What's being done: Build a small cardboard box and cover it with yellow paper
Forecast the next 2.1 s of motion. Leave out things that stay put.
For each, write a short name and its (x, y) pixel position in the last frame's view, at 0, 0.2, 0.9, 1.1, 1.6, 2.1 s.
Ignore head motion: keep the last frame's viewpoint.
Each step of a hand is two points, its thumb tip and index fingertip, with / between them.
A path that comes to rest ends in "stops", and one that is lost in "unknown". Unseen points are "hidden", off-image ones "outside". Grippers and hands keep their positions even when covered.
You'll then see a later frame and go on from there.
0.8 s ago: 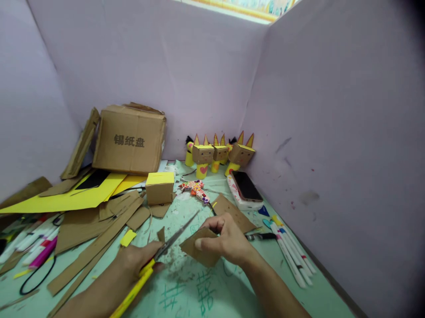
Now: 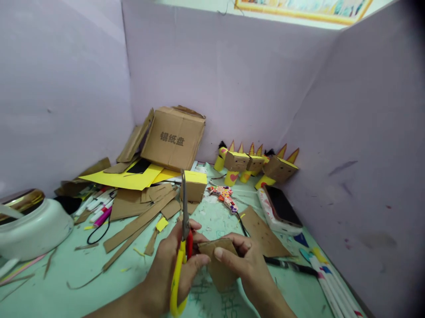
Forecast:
scissors with red and yellow handles: (184, 238) (181, 241) (178, 250) (175, 251) (173, 240) (194, 234)
small brown cardboard piece: (220, 262) (217, 263) (215, 264) (213, 265) (210, 266) (211, 287)
left hand: (206, 254)/(195, 230) (202, 251)/(193, 232) (202, 256)/(192, 237) (200, 255)/(190, 237) (202, 252)/(188, 233) (209, 262)/(207, 237)
right hand: (214, 249)/(215, 254) (212, 251)/(214, 256) (212, 253)/(210, 258) (210, 255)/(208, 259) (207, 254)/(206, 259) (211, 262)/(213, 267)

